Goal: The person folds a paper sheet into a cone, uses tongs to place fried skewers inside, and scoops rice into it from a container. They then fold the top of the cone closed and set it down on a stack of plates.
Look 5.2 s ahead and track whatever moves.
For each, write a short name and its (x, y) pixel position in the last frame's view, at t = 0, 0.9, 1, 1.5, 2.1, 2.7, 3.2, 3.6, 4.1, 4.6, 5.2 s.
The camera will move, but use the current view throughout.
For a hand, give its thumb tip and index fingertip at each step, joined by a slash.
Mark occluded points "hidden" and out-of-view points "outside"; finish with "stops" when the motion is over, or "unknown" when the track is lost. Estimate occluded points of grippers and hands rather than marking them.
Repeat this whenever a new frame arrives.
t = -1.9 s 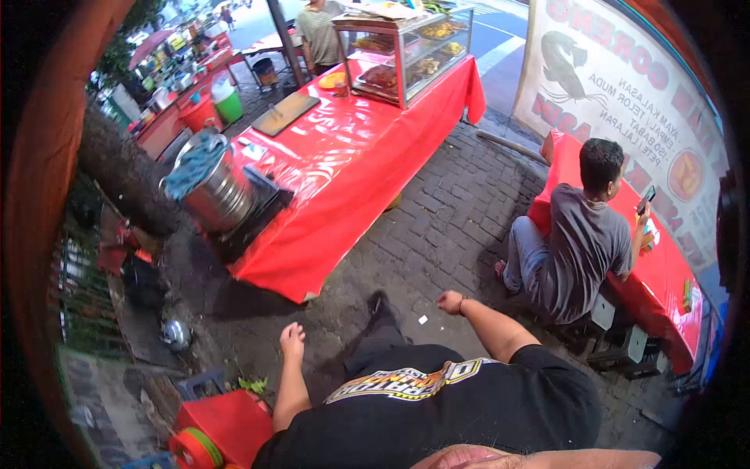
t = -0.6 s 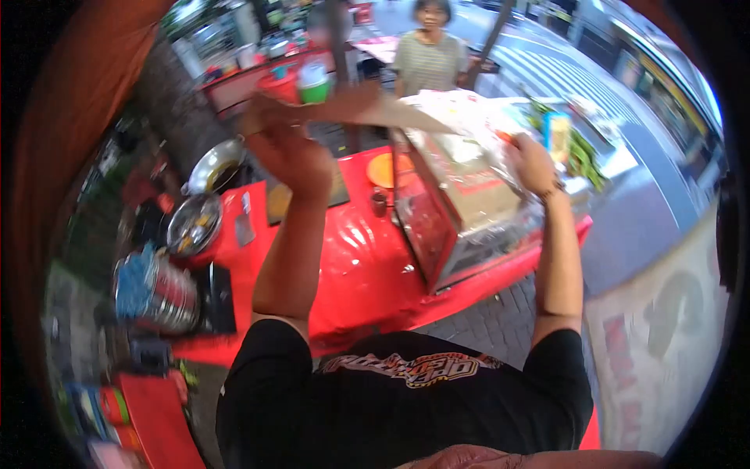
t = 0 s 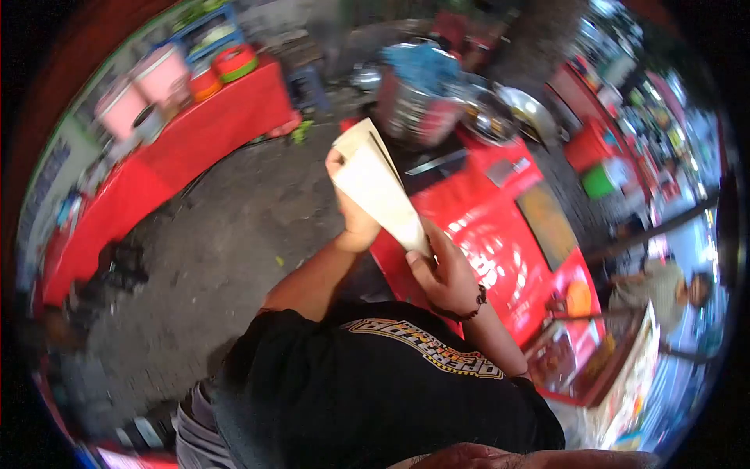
brown paper sheet: (377, 188) (175, 104) (172, 96) (143, 84) (126, 82) (121, 86) (124, 82) (127, 82) (128, 83) (123, 94) (84, 154)
brown paper sheet: (380, 185) (178, 96) (179, 83) (143, 79) (125, 81) (120, 86) (123, 82) (127, 81) (127, 82) (127, 89) (123, 105)
left hand: (376, 172)/(349, 152) (177, 111)/(185, 110) (170, 108)/(175, 105) (141, 86)/(153, 84) (126, 88)/(122, 86) (121, 87)/(120, 87) (124, 82)/(126, 82) (128, 83)/(130, 84) (128, 87)/(129, 86) (124, 108)/(124, 105) (67, 166)/(71, 164)
right hand: (414, 259)/(417, 219) (193, 101)/(192, 94) (191, 89)/(187, 80) (152, 90)/(150, 84) (127, 93)/(126, 92) (122, 96)/(121, 90) (126, 93)/(126, 87) (130, 91)/(129, 84) (130, 89)/(130, 85) (127, 93)/(126, 92) (129, 99)/(129, 102)

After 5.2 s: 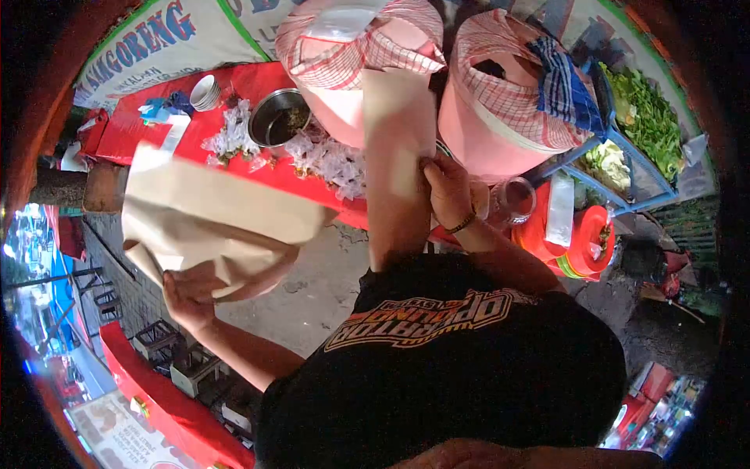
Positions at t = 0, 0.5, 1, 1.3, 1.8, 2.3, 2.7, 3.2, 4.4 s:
brown paper sheet: (217, 225) (246, 213) (336, 225) (381, 209) (407, 188) (327, 191) (353, 158) (593, 261) (650, 384)
brown paper sheet: (397, 164) (416, 186) (401, 155) (408, 150) (423, 141) (446, 127) hidden hidden hidden
left hand: (161, 278)/(173, 270) (182, 263)/(192, 246) (305, 198)/(326, 186) (346, 175)/(363, 171) (366, 144)/(385, 142) (239, 178)/(256, 161) (249, 207)/(250, 187) (475, 291)/(496, 243) (660, 365)/(659, 371)
right hand: (426, 165)/(415, 162) (439, 147)/(438, 152) (416, 116)/(417, 117) (417, 120)/(410, 118) (421, 139)/(426, 121) (434, 162)/(438, 142) (437, 168)/(438, 134) (561, 320)/(578, 285) (648, 394)/(653, 391)

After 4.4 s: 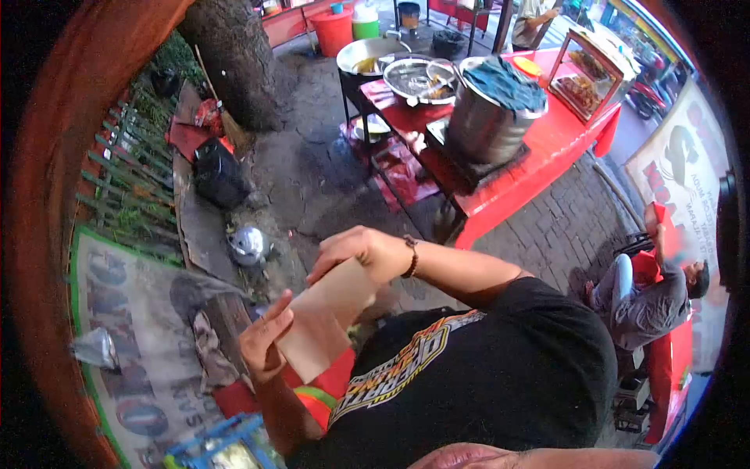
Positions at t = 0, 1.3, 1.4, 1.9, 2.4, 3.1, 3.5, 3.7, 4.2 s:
brown paper sheet: (322, 317) (313, 28) (326, 23) (351, 42) (335, 52) (330, 59) (343, 58) (354, 52) (370, 52)
metal tongs: hidden (404, 69) (404, 69) (404, 69) (407, 66) (407, 75) (431, 71) (433, 79) (429, 77)
left hand: (282, 329)/(287, 317) (288, 28)/(283, 31) (310, 22)/(305, 23) (343, 26)/(353, 28) (320, 41)/(331, 44) (311, 47)/(321, 49) (327, 43)/(338, 46) (341, 38)/(351, 41) (353, 38)/(364, 41)
right hand: (335, 287)/(318, 278) (348, 23)/(342, 25) (346, 22)/(337, 24) (337, 34)/(342, 27) (408, 50)/(406, 49) (413, 61)/(409, 55) (417, 56)/(429, 61) (422, 65)/(432, 72) (419, 65)/(424, 71)

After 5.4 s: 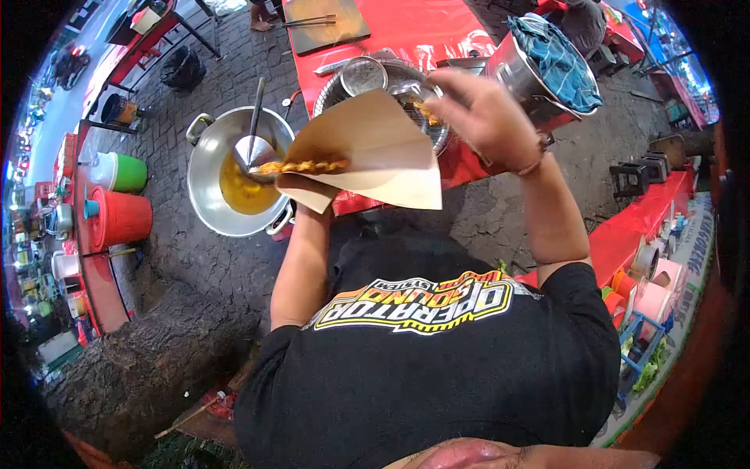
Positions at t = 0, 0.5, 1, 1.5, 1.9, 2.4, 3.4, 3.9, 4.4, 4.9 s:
brown paper sheet: (363, 155) (348, 157) (334, 159) (321, 162) (322, 141) (380, 133) (345, 109) (422, 108) (536, 31) (628, 179)
metal tongs: (428, 100) (424, 105) (431, 107) (435, 118) (425, 102) (399, 158) (425, 133) hidden hidden hidden
fried skewer: (299, 168) (289, 174) (279, 180) (270, 186) (273, 165) (325, 139) (275, 139) (320, 126) (276, 76) (496, 67)
fried skewer: (428, 115) (428, 115) (424, 114) (411, 116) (386, 84) (353, 128) (282, 125) (328, 107) (301, 44) (564, 84)
right hand: (432, 113)/(434, 91) (436, 123)/(440, 126) (450, 116)/(454, 115) (460, 125)/(464, 119) (455, 118)/(448, 135) (403, 148)/(393, 164) (427, 145)/(439, 143) (384, 138)/(378, 119) (480, 130)/(564, 77) (622, 234)/(644, 220)

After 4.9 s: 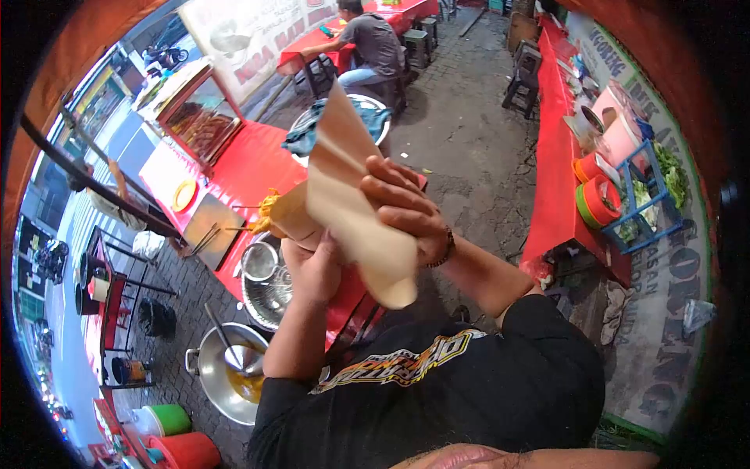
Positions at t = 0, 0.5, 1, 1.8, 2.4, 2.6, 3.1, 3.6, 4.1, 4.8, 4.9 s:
brown paper sheet: (352, 199) (573, 159) (583, 117) (577, 78) (581, 78) (582, 76) (595, 91) (610, 109) (619, 123) (623, 155) (613, 178)
fried skewer: (262, 222) (561, 144) (589, 115) (575, 74) (580, 77) (582, 75) (596, 94) (611, 113) (620, 133) hidden hidden
fried skewer: (270, 206) (566, 135) (593, 115) (578, 76) (582, 78) (583, 77) (596, 96) (612, 115) (621, 135) hidden hidden
left hand: (340, 229)/(326, 197) (576, 153)/(565, 139) (578, 98)/(573, 85) (577, 78)/(579, 80) (581, 82)/(585, 80) (581, 80)/(586, 78) (591, 94)/(598, 97) (605, 111)/(610, 118) (611, 127)/(626, 135) (614, 138)/(623, 143) (616, 127)/(623, 133)
right hand: (386, 239)/(371, 216) (588, 185)/(596, 144) (583, 123)/(593, 114) (577, 79)/(579, 77) (576, 154)/(577, 157) (571, 169)/(575, 173) (592, 134)/(595, 138) (609, 120)/(611, 123) (624, 121)/(628, 124) (627, 169)/(626, 172) (614, 192)/(621, 196)

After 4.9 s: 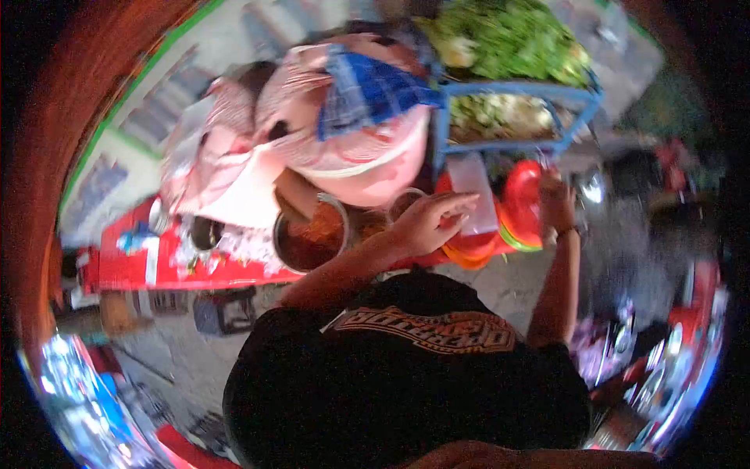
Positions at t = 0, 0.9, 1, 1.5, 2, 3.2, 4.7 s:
brown paper sheet: (298, 195) (284, 184) (316, 235) (272, 174) (266, 183) (251, 189) (260, 162)
left hand: (463, 218)/(473, 192) (200, 250)/(197, 233) (178, 238)/(170, 212) (196, 208)/(201, 200) (235, 255)/(224, 194) (199, 248)/(185, 221) (187, 279)/(182, 263)
right hand: (545, 192)/(545, 176) (293, 220)/(296, 205) (289, 215)/(291, 218) (265, 154)/(240, 144) (238, 226)/(230, 231) (245, 233)/(238, 219) (271, 187)/(269, 166)

